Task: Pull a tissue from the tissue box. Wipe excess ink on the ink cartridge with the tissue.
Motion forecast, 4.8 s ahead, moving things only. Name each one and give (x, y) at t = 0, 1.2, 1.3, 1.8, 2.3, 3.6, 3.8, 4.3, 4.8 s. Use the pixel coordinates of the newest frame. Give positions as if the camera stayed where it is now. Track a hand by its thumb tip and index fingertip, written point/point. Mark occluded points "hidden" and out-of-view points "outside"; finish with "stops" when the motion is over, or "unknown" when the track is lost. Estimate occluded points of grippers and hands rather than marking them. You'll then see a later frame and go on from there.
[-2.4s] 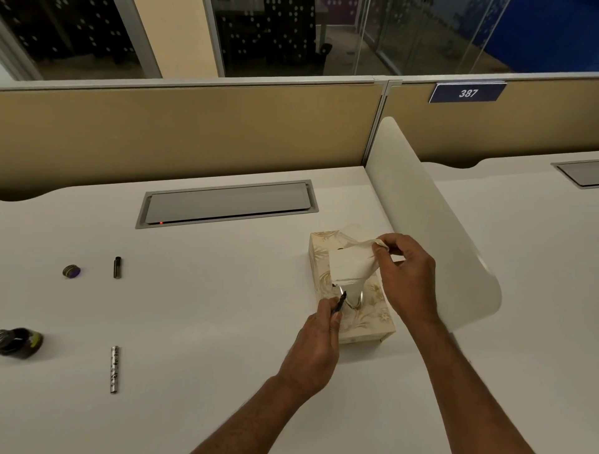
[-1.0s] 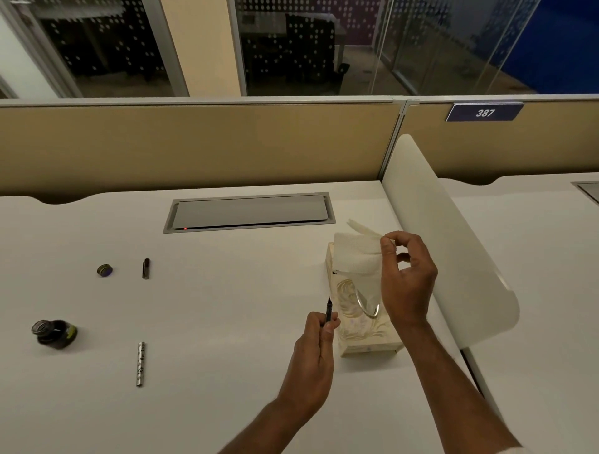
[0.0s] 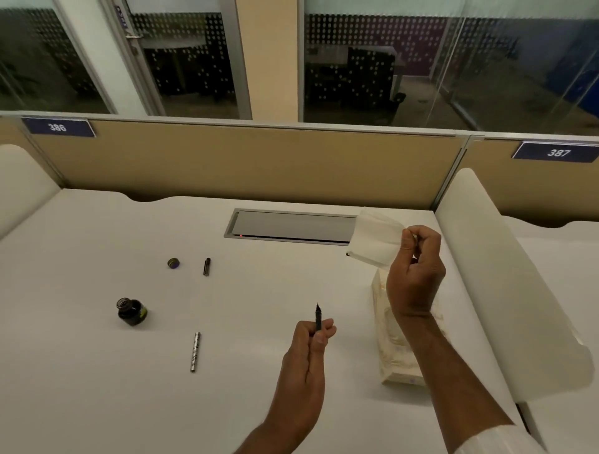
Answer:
white paper tissue: (376, 239) (7, 232) (9, 231) (42, 230) (20, 234) (3, 244) outside outside (5, 236)
black pen nib with red-ended ink cartridge: (318, 319) (10, 276) (16, 273) (52, 261) (36, 265) hidden hidden hidden (14, 273)
left hand: (318, 332)/(333, 336) (1, 265)/(29, 266) (9, 261)/(34, 262) (46, 250)/(68, 253) (34, 253)/(50, 256) (16, 255)/(36, 251) (13, 255)/(25, 251) (13, 259)/(34, 257) (11, 263)/(31, 270)
right hand: (411, 233)/(409, 234) (34, 218)/(32, 217) (38, 215)/(34, 215) (70, 203)/(66, 221) (36, 228)/(30, 228) (6, 241)/(17, 245) outside/(13, 244) (2, 230)/(14, 235) (10, 229)/(21, 233)

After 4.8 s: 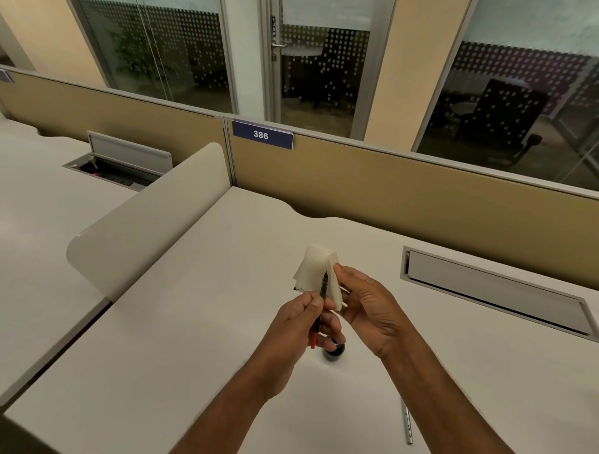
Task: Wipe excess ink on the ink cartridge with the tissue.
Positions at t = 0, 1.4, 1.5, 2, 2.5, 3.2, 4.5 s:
white paper tissue: (317, 270) (330, 273) (336, 275) (341, 285) (330, 292) (347, 283) (337, 292)
black pen nib with red-ended ink cartridge: (319, 310) (318, 304) (318, 304) (323, 311) (321, 334) (337, 311) hidden
left hand: (315, 298)/(335, 311) (317, 294)/(336, 295) (317, 294)/(336, 296) (321, 300)/(341, 305) (327, 299)/(342, 307) (334, 307)/(348, 310) (331, 313)/(344, 318)
right hand: (334, 268)/(323, 267) (339, 277)/(326, 270) (341, 283)/(327, 270) (334, 294)/(316, 281) (335, 279)/(322, 275) (347, 270)/(330, 269) (340, 282)/(327, 285)

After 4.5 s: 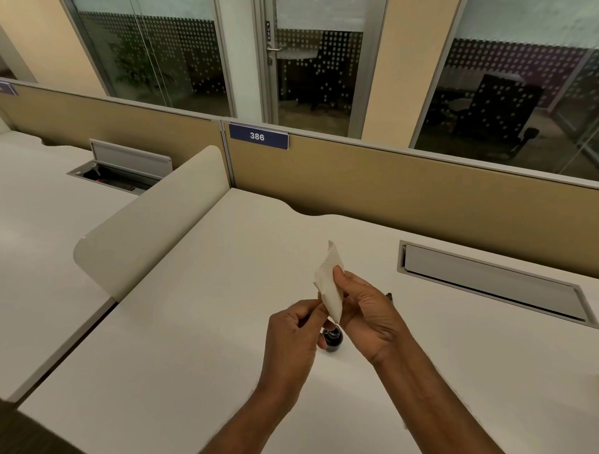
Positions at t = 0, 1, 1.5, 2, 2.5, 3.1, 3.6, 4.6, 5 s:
white paper tissue: (329, 280) (346, 284) (340, 299) (332, 328) (337, 332) (333, 343) (340, 342) (331, 329) (331, 328)
black pen nib with red-ended ink cartridge: hidden (322, 304) (324, 306) (325, 318) (328, 322) (329, 324) (335, 325) (326, 315) (324, 311)
silver patterned pen shell: (404, 414) (404, 414) (404, 414) (404, 414) (404, 414) (404, 414) (404, 414) (404, 414) (410, 386)
left hand: (324, 300)/(336, 304) (321, 296)/(334, 295) (323, 307)/(333, 295) (325, 317)/(336, 307) (327, 323)/(336, 310) (324, 320)/(335, 308) (333, 324)/(344, 311) (326, 311)/(334, 305) (325, 307)/(336, 304)
right hand: (332, 270)/(321, 274) (361, 277)/(355, 274) (343, 308)/(338, 305) (336, 323)/(329, 326) (337, 329)/(332, 330) (341, 336)/(334, 339) (337, 355)/(336, 356) (419, 391)/(416, 393) (404, 389)/(408, 401)

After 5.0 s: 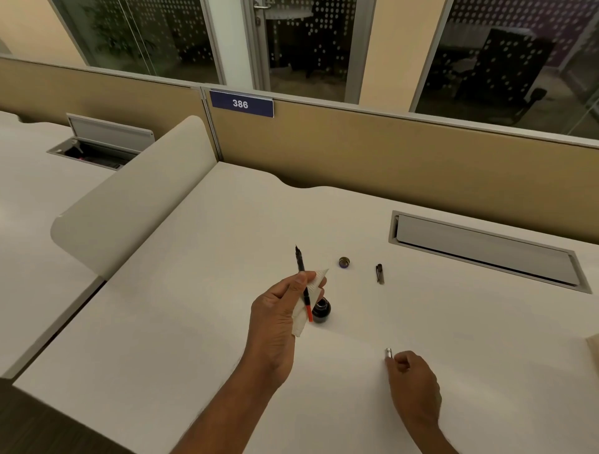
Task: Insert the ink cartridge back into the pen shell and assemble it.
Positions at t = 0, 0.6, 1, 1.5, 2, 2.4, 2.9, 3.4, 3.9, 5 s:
white paper tissue: (310, 300) (307, 297) (309, 297) (310, 295) (310, 298) (307, 300) (305, 293) (309, 294) (319, 314) (309, 301)
black pen nib with red-ended ink cartridge: (303, 284) (302, 280) (304, 277) (306, 273) (306, 274) (302, 275) (299, 273) (303, 270) (315, 262) (298, 260)
silver patterned pen shell: (388, 355) (388, 353) (366, 342) (326, 330) (324, 319) (322, 320) (330, 332) (333, 324) (341, 301) (332, 297)
left hand: (303, 279)/(315, 276) (300, 278)/(311, 274) (301, 273)/(317, 271) (304, 268)/(321, 262) (302, 271)/(318, 264) (297, 269)/(314, 260) (292, 265)/(316, 259) (298, 267)/(318, 258) (323, 276)/(338, 267) (307, 269)/(320, 259)
right hand: (390, 356)/(393, 367) (389, 352)/(391, 368) (364, 350)/(368, 357) (322, 337)/(326, 339) (322, 325)/(325, 326) (320, 325)/(320, 322) (322, 326)/(319, 314) (327, 317)/(326, 306) (330, 298)/(335, 286) (326, 293)/(326, 285)

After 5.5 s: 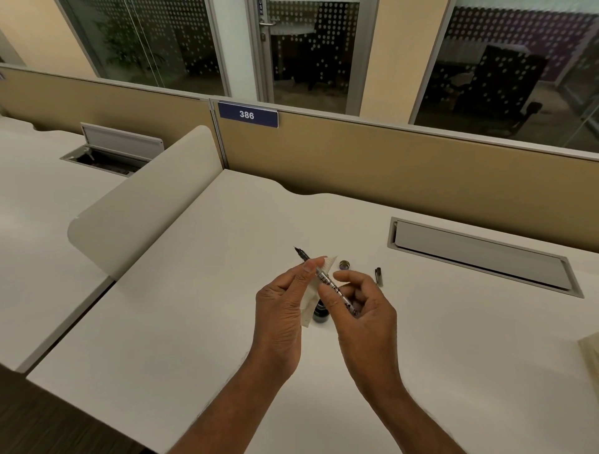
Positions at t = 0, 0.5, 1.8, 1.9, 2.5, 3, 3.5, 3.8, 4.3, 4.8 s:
silver patterned pen shell: (337, 291) (325, 278) (332, 282) (328, 278) (332, 283) (330, 278) (330, 278) (333, 279) (331, 284) (327, 279)
right hand: (327, 284)/(333, 278) (336, 283)/(327, 287) (332, 287)/(333, 292) (335, 286)/(330, 290) (333, 287)/(332, 287) (338, 287)/(330, 296) (336, 286)/(334, 291) (337, 288)/(334, 297) (329, 288)/(329, 294) (331, 289)/(324, 298)

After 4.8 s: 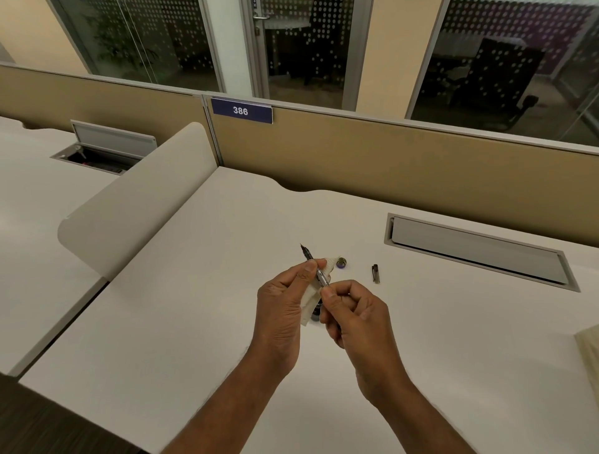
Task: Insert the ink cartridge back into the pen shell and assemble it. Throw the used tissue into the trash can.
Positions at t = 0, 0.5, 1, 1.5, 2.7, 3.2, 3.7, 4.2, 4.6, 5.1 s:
white paper tissue: (312, 295) (310, 288) (311, 295) (314, 295) (310, 301) (307, 309) (298, 311) (286, 315) (290, 359) outside
black pen nib with red-ended ink cartridge: (309, 256) (360, 269) (359, 313) (359, 322) stops
silver patterned pen shell: (322, 279) (362, 293) (364, 330) (363, 338) (363, 348) stops
left hand: (313, 265)/(325, 261) (309, 273)/(312, 259) (307, 281)/(313, 268) (309, 285)/(314, 271) (310, 290)/(302, 263) (307, 293)/(300, 267) (294, 302)/(294, 278) (270, 323)/(269, 314) (271, 367)/(270, 355) outside
right hand: (327, 289)/(320, 298) (361, 300)/(355, 305) (365, 337)/(364, 339) (364, 346)/(364, 348) (354, 343)/(371, 347) (327, 288)/(329, 280) (307, 300)/(308, 289) (297, 315)/(296, 303) (305, 359)/(307, 343) outside/(254, 447)

